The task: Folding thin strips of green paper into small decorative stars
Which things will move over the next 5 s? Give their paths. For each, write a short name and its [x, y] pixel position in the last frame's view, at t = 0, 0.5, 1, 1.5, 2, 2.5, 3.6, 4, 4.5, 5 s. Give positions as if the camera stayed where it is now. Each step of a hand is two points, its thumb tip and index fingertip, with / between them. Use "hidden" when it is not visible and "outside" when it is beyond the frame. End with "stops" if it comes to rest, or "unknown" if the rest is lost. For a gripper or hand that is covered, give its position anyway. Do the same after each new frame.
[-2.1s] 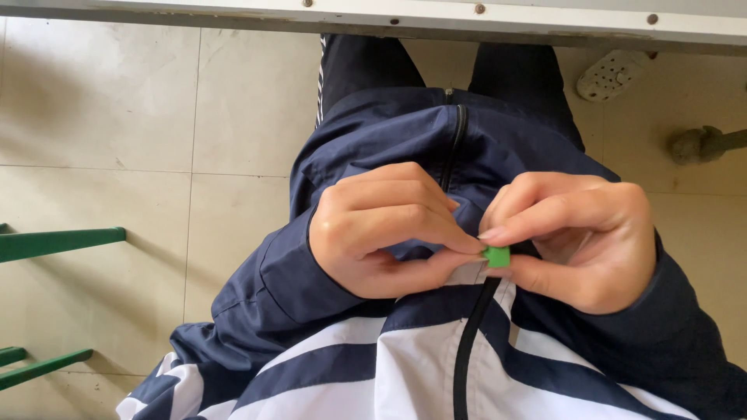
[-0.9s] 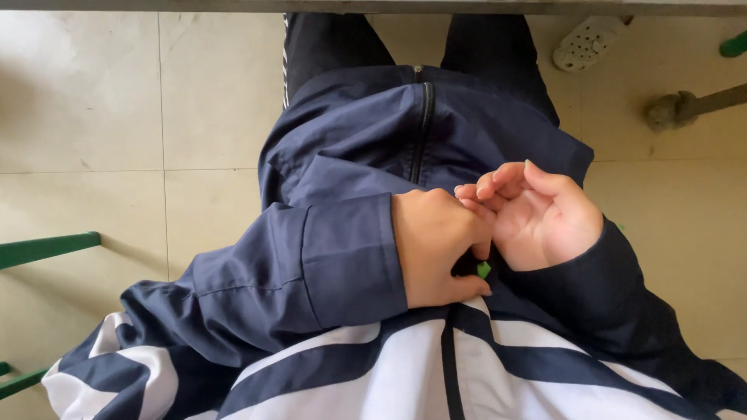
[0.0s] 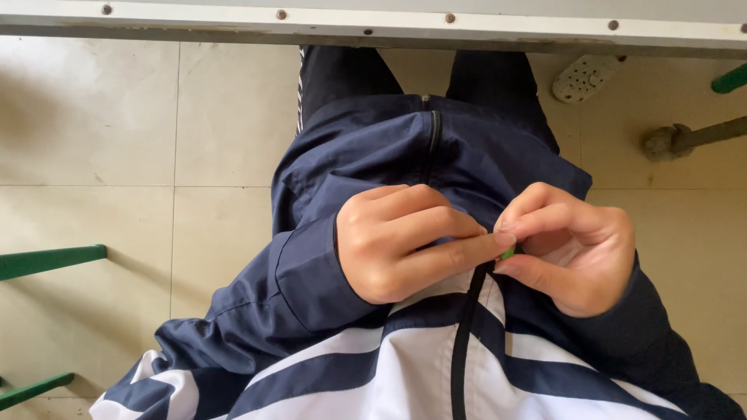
small green paper star: [507, 252] [501, 244] [500, 238] [497, 242] [493, 248] [488, 251] [487, 250] [485, 251] [483, 256] [476, 271]
left hand: [476, 237]/[509, 236] [487, 246]/[489, 240] [487, 242]/[482, 235] [480, 242]/[477, 236] [474, 245]/[476, 242] [476, 247]/[471, 247] [474, 256]/[473, 246] [470, 254]/[471, 251] [467, 250]/[466, 254] [465, 263]/[462, 268]
right hand: [500, 266]/[506, 236] [485, 269]/[498, 232] [481, 271]/[504, 227] [500, 254]/[500, 230] [492, 260]/[498, 241] [487, 262]/[495, 246] [479, 269]/[488, 242] [477, 271]/[484, 247] [472, 272]/[483, 255] [479, 285]/[468, 261]

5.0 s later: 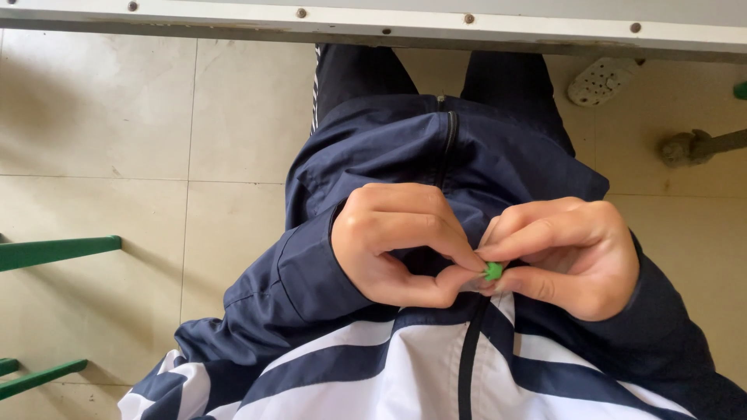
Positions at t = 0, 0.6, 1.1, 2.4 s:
small green paper star: [493, 271] [503, 248] [500, 246] [498, 233]
left hand: [481, 262]/[479, 267] [491, 250]/[488, 244] [484, 235]/[482, 242] [486, 226]/[481, 226]
right hand: [494, 285]/[484, 261] [500, 267]/[504, 240] [495, 268]/[504, 242] [492, 247]/[504, 230]

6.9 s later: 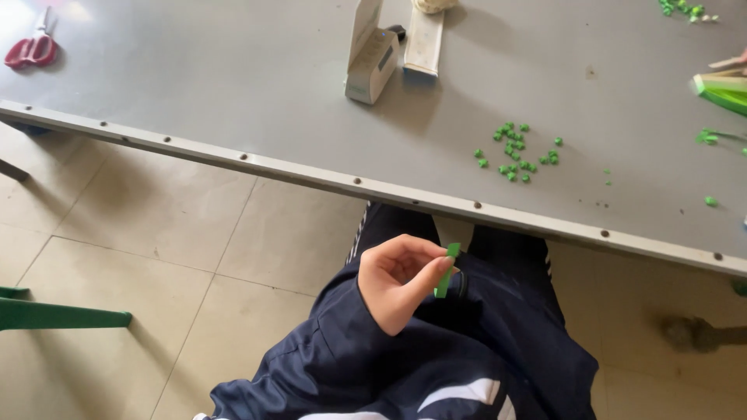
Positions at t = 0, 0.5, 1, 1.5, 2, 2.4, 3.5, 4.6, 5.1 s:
thin green paper strip: [447, 268] [469, 309] [509, 277] [435, 272] [427, 299] [413, 268] [462, 289] [473, 290] [481, 289]
left hand: [455, 261]/[445, 256] [475, 300]/[454, 290] [464, 286]/[482, 284] [444, 281]/[459, 279] [472, 314]/[477, 291] [449, 284]/[457, 279] [449, 319]/[459, 302] [456, 296]/[452, 271] [464, 318]/[470, 289]
right hand: [558, 392]/[574, 415] [482, 308]/[474, 293] [542, 306]/[538, 294] [499, 291]/[483, 286] [500, 283]/[486, 273] [484, 310]/[468, 306] [457, 308]/[468, 290] [465, 300]/[469, 293] [471, 293]/[476, 286]

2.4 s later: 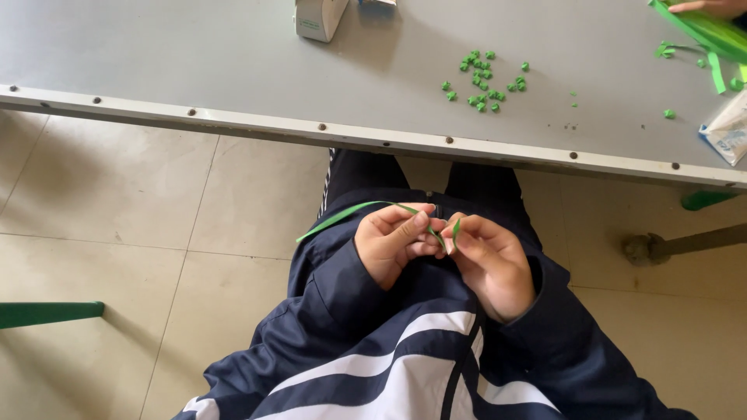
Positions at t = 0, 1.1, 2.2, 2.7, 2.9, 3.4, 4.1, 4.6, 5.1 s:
thin green paper strip: [388, 203] [437, 217] [449, 216] [457, 214] [453, 215] [448, 218] [445, 217] [435, 220] [431, 220]
left hand: [424, 215]/[433, 210] [428, 246]/[436, 229] [432, 221]/[426, 198] [442, 244]/[445, 213] [439, 245]/[441, 215] [433, 242]/[435, 222] [435, 234]/[431, 229] [430, 230]/[429, 231] [432, 222]/[430, 223]
right hand: [461, 234]/[445, 233] [434, 237]/[444, 219] [441, 229]/[445, 221] [448, 221]/[451, 215] [446, 222]/[449, 216] [441, 225]/[445, 220] [440, 224]/[445, 219] [433, 248]/[441, 212] [440, 236]/[443, 229]

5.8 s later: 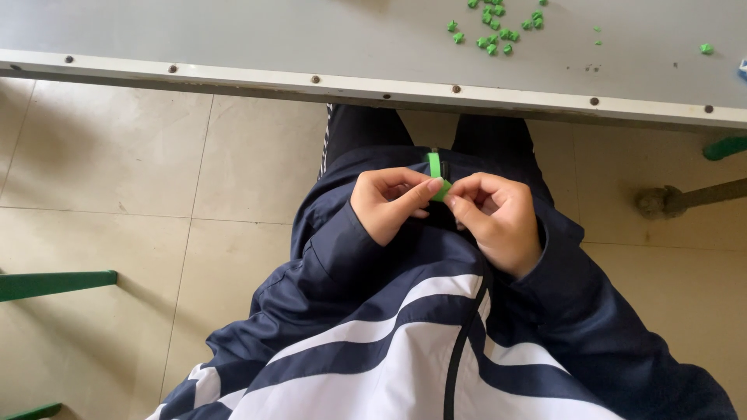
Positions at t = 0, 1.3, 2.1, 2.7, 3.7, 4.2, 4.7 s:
thin green paper strip: [438, 181] [429, 184] [444, 171] [454, 150] [474, 118] [470, 115] [449, 152]
left hand: [442, 183]/[440, 181] [436, 198]/[431, 199] [447, 203]/[446, 202] [449, 211]/[449, 208] [455, 202]/[449, 197] [455, 205]/[448, 201] [443, 197]/[438, 190]
right hand: [449, 199]/[445, 198] [452, 194]/[445, 197] [438, 162]/[436, 162] [448, 148]/[446, 151] [460, 129]/[455, 131] [456, 133]/[451, 133] [444, 179]/[444, 175]

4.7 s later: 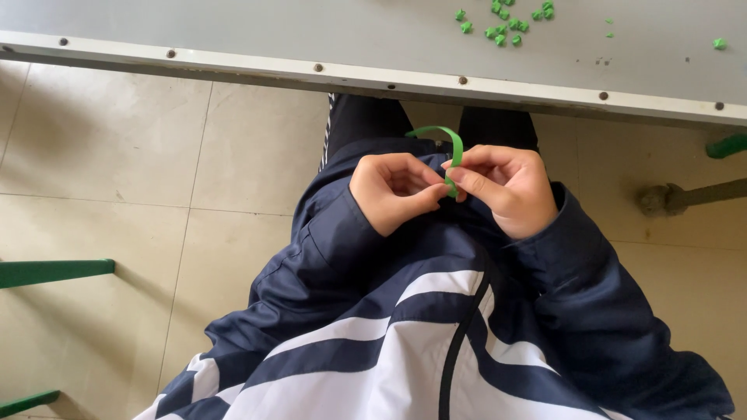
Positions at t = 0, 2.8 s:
thin green paper strip: [456, 145] [441, 170]
right hand: [450, 172]/[451, 169] [714, 117]/[708, 131]

